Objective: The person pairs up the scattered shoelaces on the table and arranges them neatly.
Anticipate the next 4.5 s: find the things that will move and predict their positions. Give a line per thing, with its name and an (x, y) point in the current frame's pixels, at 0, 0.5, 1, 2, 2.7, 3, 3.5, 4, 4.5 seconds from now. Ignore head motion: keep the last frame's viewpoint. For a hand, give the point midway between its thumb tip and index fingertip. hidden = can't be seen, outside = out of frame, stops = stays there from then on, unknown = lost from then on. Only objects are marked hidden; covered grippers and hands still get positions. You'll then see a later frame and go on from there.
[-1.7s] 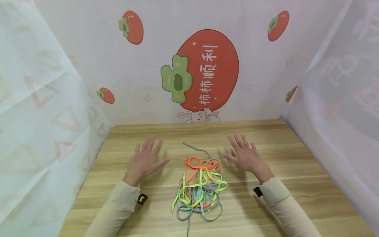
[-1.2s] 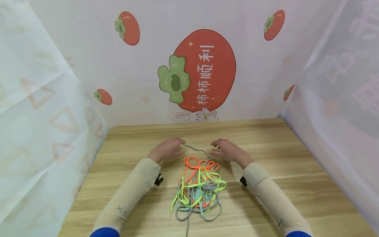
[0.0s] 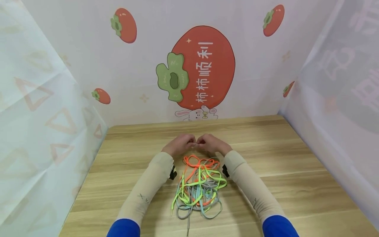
gray shoelace: (207, 182) (208, 181) (210, 176) (220, 166) (224, 146) (218, 145) (215, 145) (205, 145) (197, 148)
left hand: (193, 146) (187, 147) (171, 150) (145, 151) (132, 152) (127, 153) (119, 153) (107, 155) (100, 156)
right hand: (193, 148) (197, 149) (203, 150) (217, 149) (228, 149) (234, 148) (241, 145) (253, 144) (271, 145)

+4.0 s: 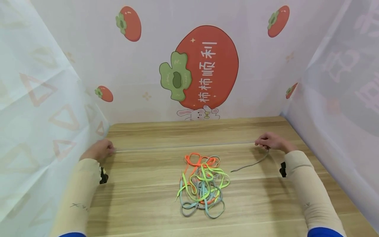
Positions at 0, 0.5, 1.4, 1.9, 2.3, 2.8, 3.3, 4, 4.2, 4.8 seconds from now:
gray shoelace: (207, 145) (199, 147) (197, 148) stops
gray shoelace: (200, 194) (200, 194) (200, 194) (200, 194) (200, 194) (200, 194) (200, 194) (200, 194) (200, 194) (200, 181)
left hand: (109, 153) (102, 154) (103, 153) (103, 154) (106, 154) (120, 147) (149, 149) (184, 164) (187, 167) (197, 174)
right hand: (255, 144) (272, 146) (289, 144) (288, 145) (289, 145) (266, 133) (227, 142) (194, 165) (195, 170) (198, 172)

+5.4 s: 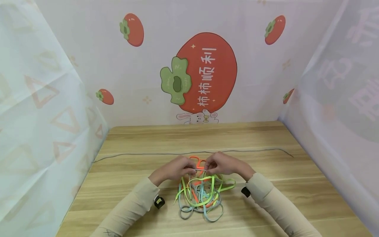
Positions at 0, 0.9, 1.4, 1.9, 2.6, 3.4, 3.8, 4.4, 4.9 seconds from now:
gray shoelace: (200, 170) (188, 170) (180, 169) (173, 170) (167, 172) (170, 174) (172, 174) (172, 174) (176, 171)
left hand: (193, 174) (173, 174) (160, 174) (150, 175) (140, 178) (135, 182) (132, 183) (120, 183) (113, 182)
right hand: (204, 174) (216, 175) (225, 172) (236, 173) (254, 174) (271, 168) (277, 165) (281, 163) (282, 161)

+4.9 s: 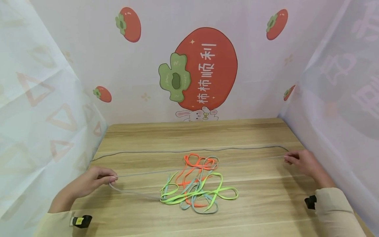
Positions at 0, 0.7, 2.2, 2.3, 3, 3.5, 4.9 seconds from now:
gray shoelace: (175, 169) (179, 164) (193, 151) (194, 151) (197, 145) (197, 143) (197, 147)
left hand: (111, 181) (100, 177) (87, 161) (87, 160) (91, 151) (96, 147) (106, 147)
right hand: (283, 159) (286, 153) (304, 145) (305, 145) (302, 140) (294, 142) (284, 142)

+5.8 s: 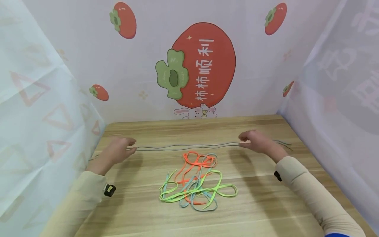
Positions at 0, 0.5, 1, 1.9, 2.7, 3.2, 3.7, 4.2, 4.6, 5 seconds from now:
neon green shoelace: (193, 192) (193, 192) (193, 192) (197, 184) (197, 180) (197, 177) (196, 173) (193, 169) (191, 166) (187, 163)
left hand: (132, 146) (165, 162) (187, 184) (194, 186) (190, 183) (187, 180) (181, 177) (174, 172) (170, 169) (165, 167)
right hand: (237, 143) (212, 169) (203, 192) (197, 186) (200, 182) (204, 179) (208, 174) (213, 169) (220, 165) (225, 161)

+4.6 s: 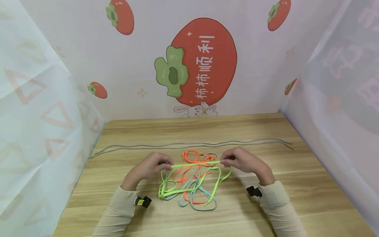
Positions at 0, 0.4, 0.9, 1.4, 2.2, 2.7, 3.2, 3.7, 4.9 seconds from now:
neon green shoelace: (191, 165) (187, 162) (186, 159) (187, 158) (191, 152) stops
left hand: (169, 169) (164, 166) (159, 163) (155, 163) (140, 158) (130, 156) (120, 154) stops
right hand: (219, 165) (225, 161) (232, 157) (239, 154) (250, 148) (255, 146) (258, 143) (258, 143) (254, 145)

